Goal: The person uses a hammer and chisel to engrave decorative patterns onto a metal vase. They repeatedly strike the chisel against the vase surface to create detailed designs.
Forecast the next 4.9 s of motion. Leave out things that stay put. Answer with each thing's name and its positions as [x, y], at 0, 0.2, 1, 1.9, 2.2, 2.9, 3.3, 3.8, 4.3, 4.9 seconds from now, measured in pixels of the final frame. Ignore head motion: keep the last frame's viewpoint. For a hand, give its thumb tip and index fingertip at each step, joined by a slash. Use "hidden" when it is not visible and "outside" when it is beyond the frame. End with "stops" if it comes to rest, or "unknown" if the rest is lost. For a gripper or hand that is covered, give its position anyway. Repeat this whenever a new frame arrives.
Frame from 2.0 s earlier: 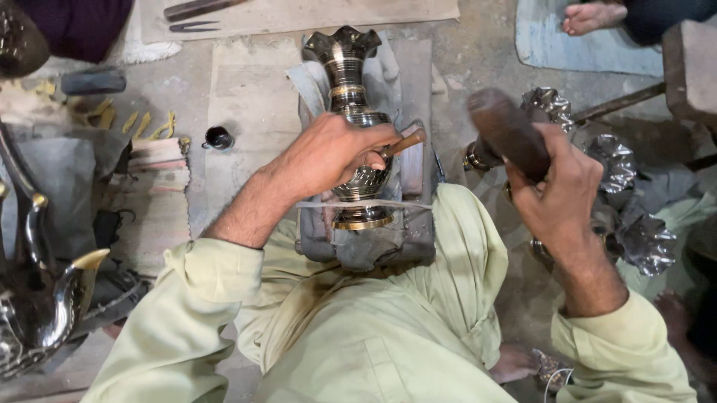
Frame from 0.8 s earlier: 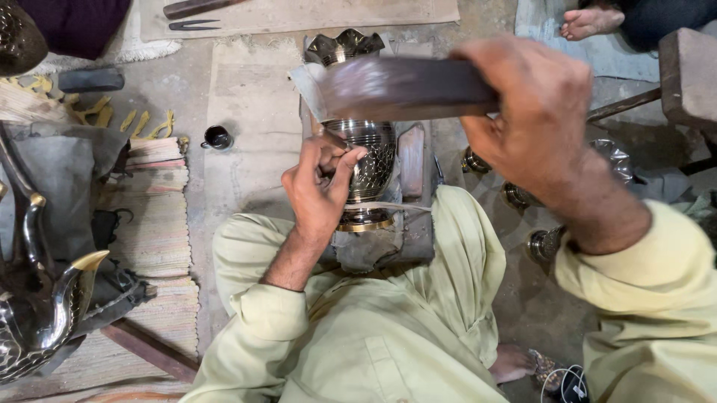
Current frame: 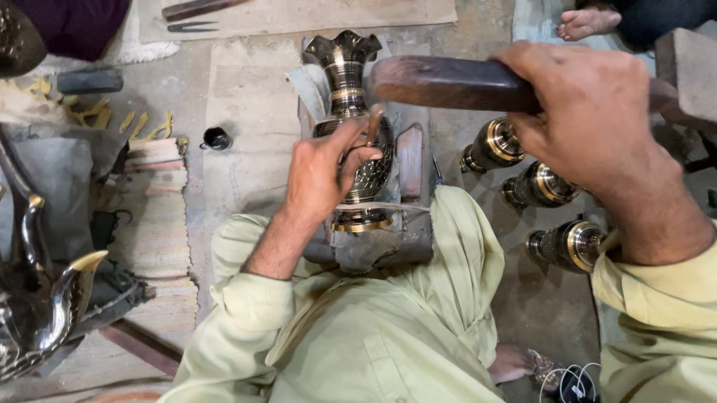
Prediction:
dark wooden mallet bar: [521, 88] [510, 101] [525, 131] [519, 123] [506, 107] [474, 63] [503, 78] [514, 90] [541, 95] [499, 83]
small engraving chisel: [372, 128] [381, 128] [397, 136] [386, 138] [375, 123] [340, 131] [367, 115] [380, 122] [388, 122] [369, 123]
left hand: [371, 152]/[367, 124] [374, 150]/[373, 125] [370, 156]/[385, 132] [369, 155]/[381, 132] [367, 144]/[366, 117] [352, 143]/[342, 127] [369, 143]/[361, 117] [365, 145]/[372, 115] [372, 146]/[380, 120] [351, 140]/[369, 122]
right hand: [510, 112]/[494, 66] [512, 121]/[503, 75] [519, 131]/[535, 110] [501, 141]/[514, 111] [494, 127]/[488, 88] [464, 76]/[444, 47] [500, 97]/[491, 58] [501, 105]/[500, 68] [504, 110]/[530, 97] [491, 107]/[492, 73]

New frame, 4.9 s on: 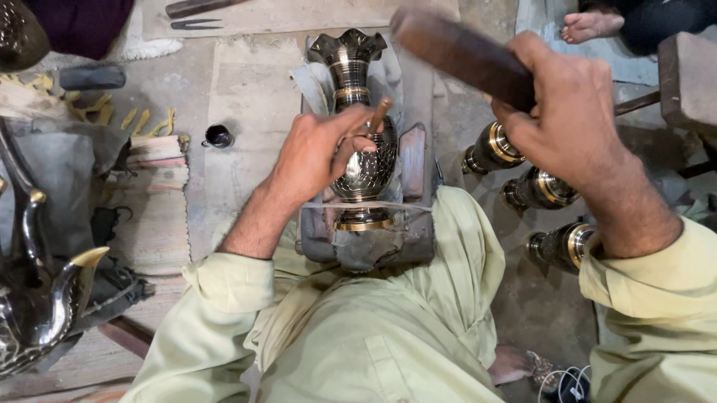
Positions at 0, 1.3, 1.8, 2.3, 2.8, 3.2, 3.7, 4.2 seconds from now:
dark wooden mallet bar: [510, 81] [487, 47] [521, 74] [518, 44] [489, 75] [512, 52] [533, 55] [531, 101]
small engraving chisel: [376, 118] [341, 116] [363, 113] [353, 108] [342, 121] [349, 125] [368, 105] [408, 115]
left hand: [357, 134]/[377, 117] [354, 131]/[341, 112] [361, 133]/[361, 102] [346, 133]/[351, 103] [357, 134]/[346, 120] [366, 137]/[352, 126] [366, 134]/[361, 110] [391, 142]/[395, 113]
right hand: [501, 105]/[503, 71] [454, 55]/[435, 35] [512, 84]/[498, 51] [496, 64]/[477, 26] [487, 93]/[470, 51] [488, 69]/[468, 51] [515, 73]/[503, 28] [525, 118]/[533, 87]

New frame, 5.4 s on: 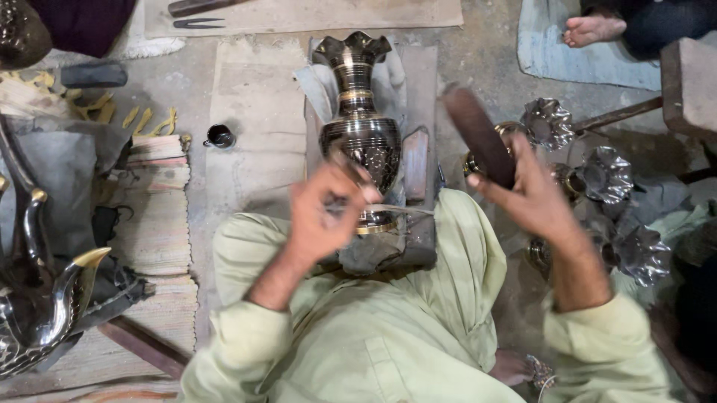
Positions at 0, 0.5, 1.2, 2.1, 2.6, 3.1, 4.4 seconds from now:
dark wooden mallet bar: [482, 140] [471, 242] [467, 240] [460, 235] [391, 218] [411, 194] [498, 120]
small engraving chisel: [350, 170] [436, 218] [440, 225] [334, 125] [302, 107] [330, 92] [404, 116]
left hand: [374, 188]/[359, 192] [415, 233]/[424, 211] [404, 238]/[428, 218] [352, 160]/[342, 146] [306, 118]/[318, 127] [328, 109]/[325, 114] [389, 142]/[396, 116]
right hand: [472, 180]/[490, 152] [448, 233]/[451, 231] [446, 232]/[450, 230] [439, 228]/[445, 226] [391, 228]/[406, 212] [393, 219]/[407, 203] [496, 143]/[514, 114]

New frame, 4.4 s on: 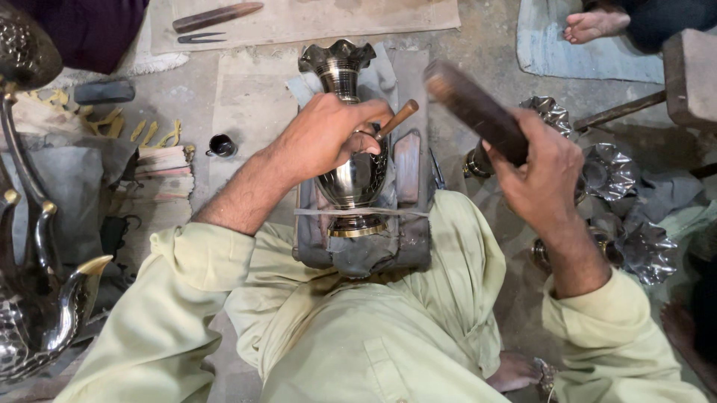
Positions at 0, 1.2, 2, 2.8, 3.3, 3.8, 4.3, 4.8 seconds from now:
dark wooden mallet bar: [493, 123] [485, 143] [474, 116] [486, 112] [449, 105] [494, 107] [513, 120] [494, 160]
small engraving chisel: [394, 121] [314, 102] [334, 164] [368, 145] [327, 155] [353, 147] [381, 139] [404, 154]
left hand: [380, 147]/[387, 121] [337, 135]/[325, 112] [354, 166]/[337, 164] [367, 165]/[362, 143] [350, 162]/[330, 163] [366, 162]/[349, 152] [373, 164]/[370, 144] [370, 165]/[394, 151]
right hand: [492, 146]/[509, 117] [475, 186]/[479, 161] [459, 132]/[437, 94] [495, 139]/[488, 96] [458, 109]/[453, 80] [479, 124]/[461, 91] [506, 143]/[508, 106] [505, 179]/[514, 151]

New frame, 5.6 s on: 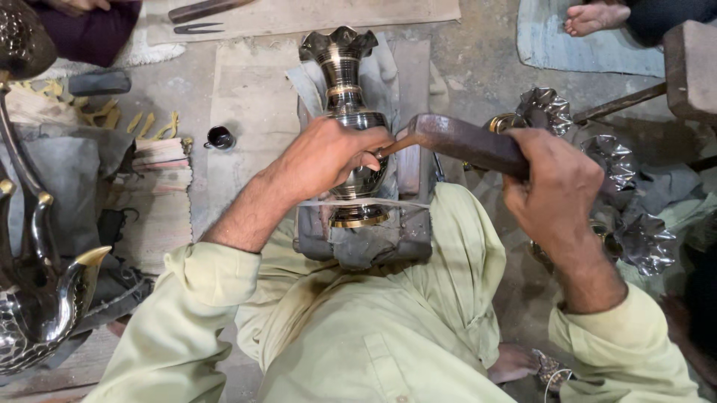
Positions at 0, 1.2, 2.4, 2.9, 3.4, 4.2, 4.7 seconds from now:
dark wooden mallet bar: [493, 150] [429, 79] [457, 57] [495, 68] [519, 130] [495, 146] [507, 101]
small engraving chisel: [395, 147] [324, 151] [333, 131] [361, 119] [404, 125] [405, 135] [384, 120]
left hand: [372, 161]/[381, 146] [346, 157]/[332, 153] [353, 142]/[335, 144] [361, 142]/[356, 120] [374, 148]/[392, 127] [390, 156]/[392, 135] [375, 148]/[368, 128]
right hand: [512, 159]/[525, 130] [394, 88]/[376, 68] [436, 69]/[404, 34] [501, 93]/[483, 56] [515, 147]/[525, 112] [501, 160]/[516, 139] [504, 134]/[508, 101]

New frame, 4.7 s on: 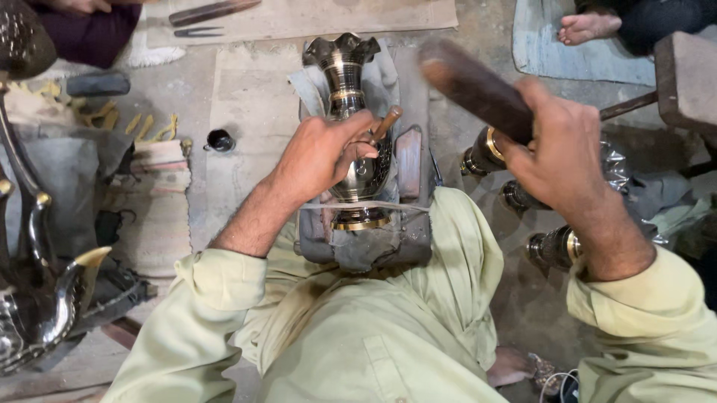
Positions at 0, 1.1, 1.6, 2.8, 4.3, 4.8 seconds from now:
dark wooden mallet bar: [504, 106] [385, 70] [460, 97] [474, 77] [477, 162] [499, 152]
small engraving chisel: [384, 125] [323, 146] [331, 112] [336, 131] [412, 138] [414, 139]
left hand: [375, 152]/[368, 133] [350, 153]/[326, 159] [354, 142]/[342, 121] [353, 151]/[338, 135] [386, 157]/[404, 132] [392, 158]/[408, 132]
right hand: [502, 138]/[505, 106] [422, 85]/[388, 57] [462, 123]/[468, 92] [475, 96]/[456, 65] [465, 194]/[477, 172] [498, 173]/[514, 151]

